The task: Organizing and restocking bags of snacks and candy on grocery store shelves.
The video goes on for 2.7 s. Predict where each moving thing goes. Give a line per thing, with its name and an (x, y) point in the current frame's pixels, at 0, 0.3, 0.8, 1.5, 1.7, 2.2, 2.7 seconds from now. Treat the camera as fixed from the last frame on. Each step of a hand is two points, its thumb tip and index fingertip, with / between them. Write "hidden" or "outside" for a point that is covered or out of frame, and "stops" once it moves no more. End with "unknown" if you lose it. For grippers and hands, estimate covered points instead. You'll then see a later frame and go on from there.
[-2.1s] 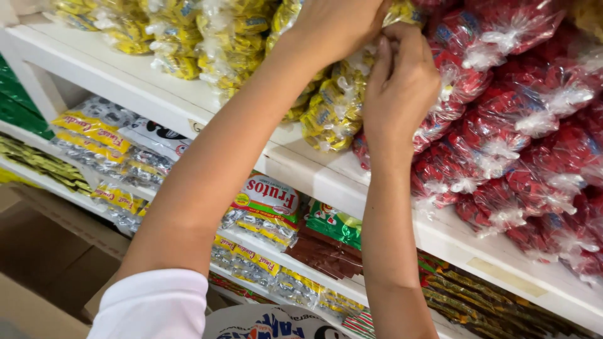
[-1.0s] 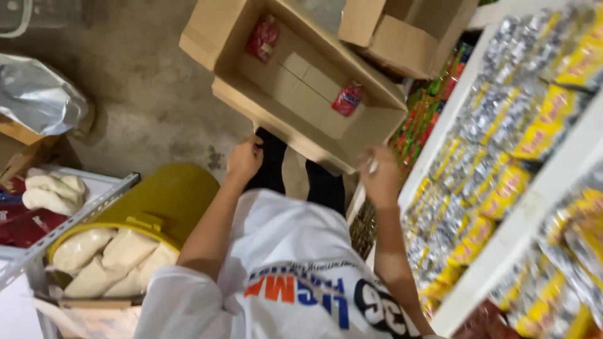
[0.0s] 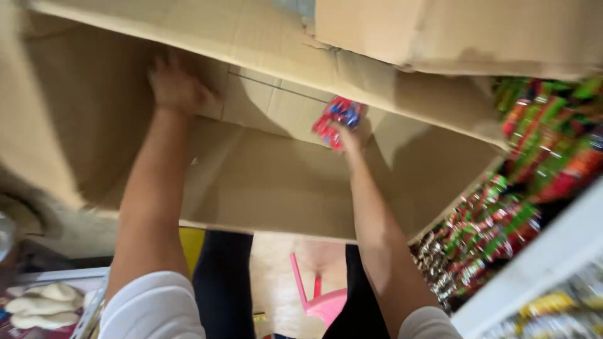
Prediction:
red candy bag with yellow label: (176, 107) (259, 183) hidden hidden hidden hidden hidden
red candy bag with blue label: (339, 121) (359, 122) hidden hidden hidden hidden hidden
left hand: (202, 100)/(186, 73) (245, 211)/(251, 165) unknown
right hand: (330, 122)/(339, 115) (303, 170)/(321, 134) outside/(317, 298) unknown

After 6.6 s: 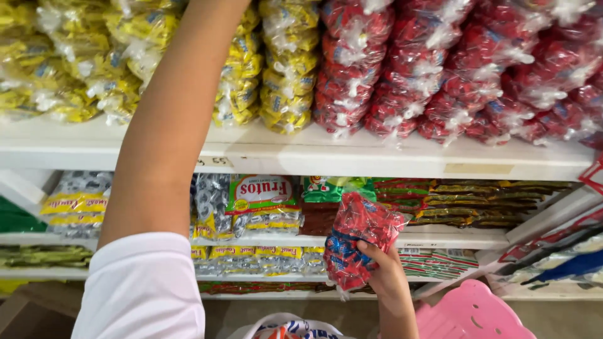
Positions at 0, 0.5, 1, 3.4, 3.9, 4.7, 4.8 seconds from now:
red candy bag with blue label: (361, 242) (363, 240) (360, 231) (404, 8) outside outside outside
right hand: (363, 244)/(363, 221) (366, 241)/(364, 220) (370, 229)/(366, 210) (454, 0)/outside outside outside outside

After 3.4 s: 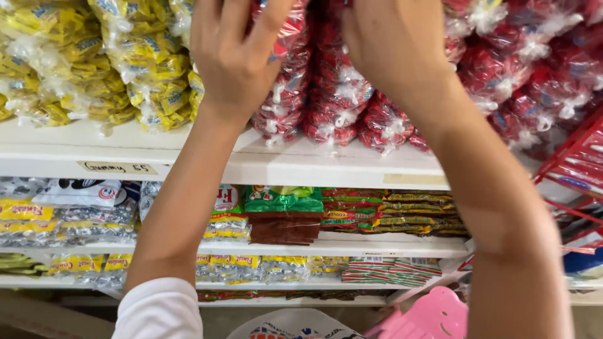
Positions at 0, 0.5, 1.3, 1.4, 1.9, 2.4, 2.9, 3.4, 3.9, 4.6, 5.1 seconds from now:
red candy bag with blue label: (283, 26) outside outside outside outside outside hidden hidden hidden hidden hidden
left hand: (271, 36)/outside (238, 3)/outside (279, 22)/outside outside outside outside outside outside outside outside outside
right hand: (352, 18)/(361, 3) outside (325, 19)/outside (321, 11)/outside (327, 12)/outside outside outside outside outside outside outside

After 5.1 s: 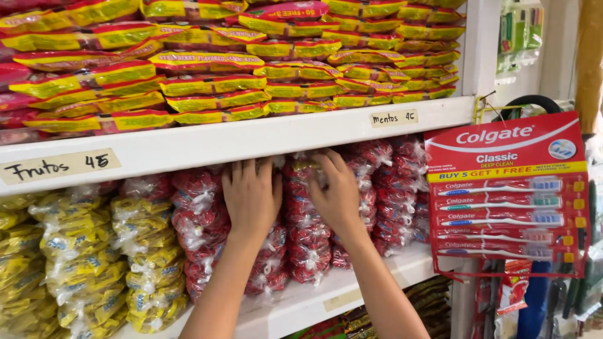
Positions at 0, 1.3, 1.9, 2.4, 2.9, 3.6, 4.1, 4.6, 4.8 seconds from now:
left hand: (279, 175)/(269, 154) (343, 162)/(319, 149) (352, 148)/(330, 139) (277, 192)/(255, 169) (291, 153)/(274, 147) (220, 194)/(193, 176) (231, 157)/(198, 148) (237, 172)/(214, 152) (215, 215)/(194, 178)
right hand: (311, 173)/(315, 157) (358, 154)/(382, 141) (391, 152)/(404, 139) (345, 185)/(343, 174) (314, 190)/(310, 168) (290, 193)/(287, 173) (263, 204)/(253, 177) (270, 209)/(257, 187) (262, 208)/(248, 190)

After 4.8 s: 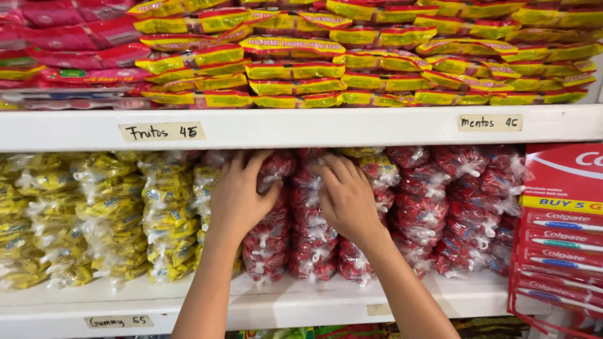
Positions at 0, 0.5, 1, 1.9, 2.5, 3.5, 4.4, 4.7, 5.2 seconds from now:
left hand: (280, 181)/(268, 144) (276, 152)/(272, 140) (270, 166)/(270, 138) (247, 135)/(228, 130) (267, 141)/(252, 126) (191, 144)/(173, 141) (100, 158)/(81, 142) (109, 142)/(117, 152) (148, 155)/(127, 132)
right hand: (324, 185)/(314, 165) (295, 166)/(296, 133) (291, 176)/(288, 151) (270, 168)/(258, 144) (281, 177)/(268, 151) (217, 172)/(227, 138) (162, 167)/(139, 136) (184, 151)/(176, 130) (159, 167)/(152, 131)

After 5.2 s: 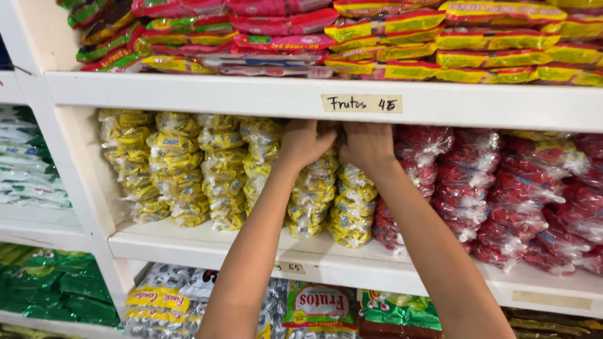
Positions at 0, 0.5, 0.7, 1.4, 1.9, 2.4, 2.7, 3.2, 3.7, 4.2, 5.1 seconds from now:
left hand: (330, 128)/(314, 106) (275, 120)/(239, 103) (285, 106)/(252, 87) (284, 111)/(274, 97) (299, 142)/(293, 106) (240, 122)/(214, 101) (252, 121)/(243, 114) (246, 121)/(242, 103) (185, 135)/(168, 105) (227, 106)/(215, 100) (143, 118)/(124, 96)
right hand: (342, 140)/(343, 106) (339, 128)/(340, 108) (328, 129)/(332, 115) (319, 133)/(319, 106) (317, 136)/(318, 105) (312, 136)/(313, 111) (311, 134)/(305, 114) (253, 133)/(257, 114) (247, 130)/(250, 102) (242, 114)/(241, 97) (202, 134)/(208, 98)

